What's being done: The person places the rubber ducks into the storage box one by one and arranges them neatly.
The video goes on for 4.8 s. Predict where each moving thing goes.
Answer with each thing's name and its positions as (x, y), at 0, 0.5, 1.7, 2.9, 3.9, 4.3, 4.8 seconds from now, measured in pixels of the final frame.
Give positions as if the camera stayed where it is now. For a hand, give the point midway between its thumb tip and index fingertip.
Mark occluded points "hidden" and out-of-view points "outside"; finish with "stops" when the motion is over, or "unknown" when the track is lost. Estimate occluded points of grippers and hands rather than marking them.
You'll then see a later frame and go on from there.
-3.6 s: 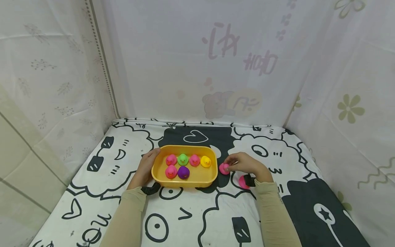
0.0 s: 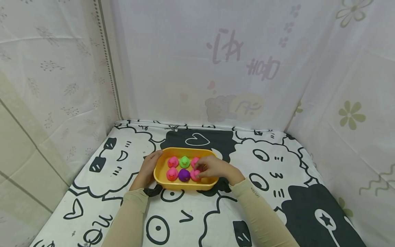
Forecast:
pink rubber duck: (245, 186) (245, 186) (245, 186) (246, 186) (244, 182) (244, 182) (241, 177)
right hand: (191, 176) (191, 176) (223, 166) (241, 185) (240, 180) (241, 179) (237, 175)

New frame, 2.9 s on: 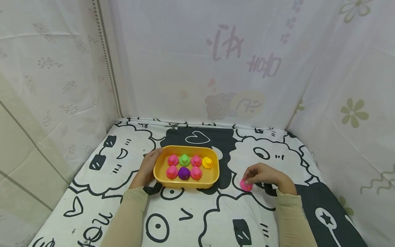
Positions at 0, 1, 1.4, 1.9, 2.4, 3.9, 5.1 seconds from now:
pink rubber duck: (246, 185) (245, 180) (245, 180) (241, 175) (233, 168) (208, 173) (208, 174)
right hand: (241, 183) (240, 178) (241, 177) (237, 174) (230, 167) (201, 172) (200, 174)

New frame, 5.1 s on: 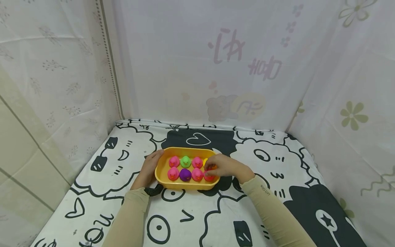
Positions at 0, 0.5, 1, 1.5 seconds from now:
right hand: (201, 175) (203, 169) (211, 165) (217, 157)

